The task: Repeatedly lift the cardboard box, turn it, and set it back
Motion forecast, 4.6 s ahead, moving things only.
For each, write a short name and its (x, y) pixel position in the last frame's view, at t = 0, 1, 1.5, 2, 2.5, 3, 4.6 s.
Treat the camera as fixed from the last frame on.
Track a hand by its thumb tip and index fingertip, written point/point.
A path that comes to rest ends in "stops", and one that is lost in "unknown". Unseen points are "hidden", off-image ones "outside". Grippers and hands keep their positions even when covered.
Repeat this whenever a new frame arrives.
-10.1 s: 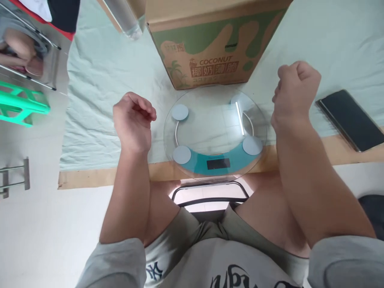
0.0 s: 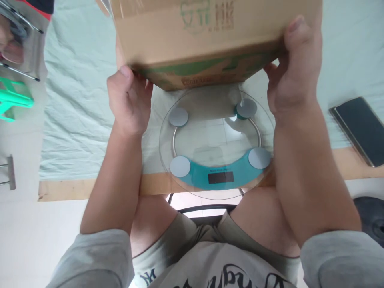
brown and green cardboard box: (210, 42) (207, 44) (207, 44) (207, 44) (207, 44) (207, 57) (215, 105)
left hand: (133, 68)/(147, 54) (118, 95)/(122, 116) (154, 119)/(140, 138) (161, 129)/(143, 135) (136, 96)/(135, 110) (149, 42)/(139, 11) unknown
right hand: (291, 16)/(274, 2) (310, 70)/(306, 81) (298, 89)/(307, 109) (303, 85)/(307, 106) (287, 76)/(292, 55) (253, 63)/(264, 9) (341, 200)/(338, 127)

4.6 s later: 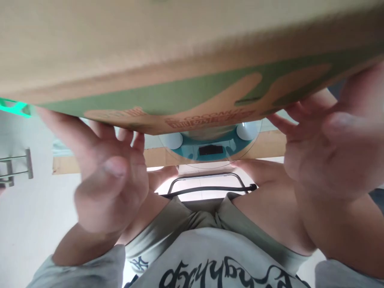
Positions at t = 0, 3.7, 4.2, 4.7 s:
brown and green cardboard box: (198, 64) (229, 68) (229, 68) (231, 58)

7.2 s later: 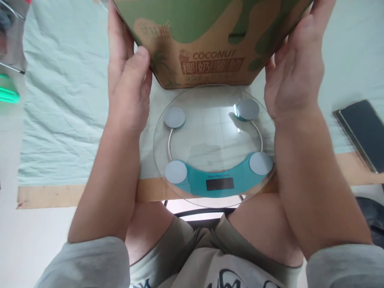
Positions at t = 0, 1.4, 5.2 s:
brown and green cardboard box: (209, 40) (214, 30) hidden
left hand: (156, 60)/(130, 6) (148, 117)/(124, 136) unknown
right hand: (309, 34)/outside (277, 98)/(289, 118) unknown

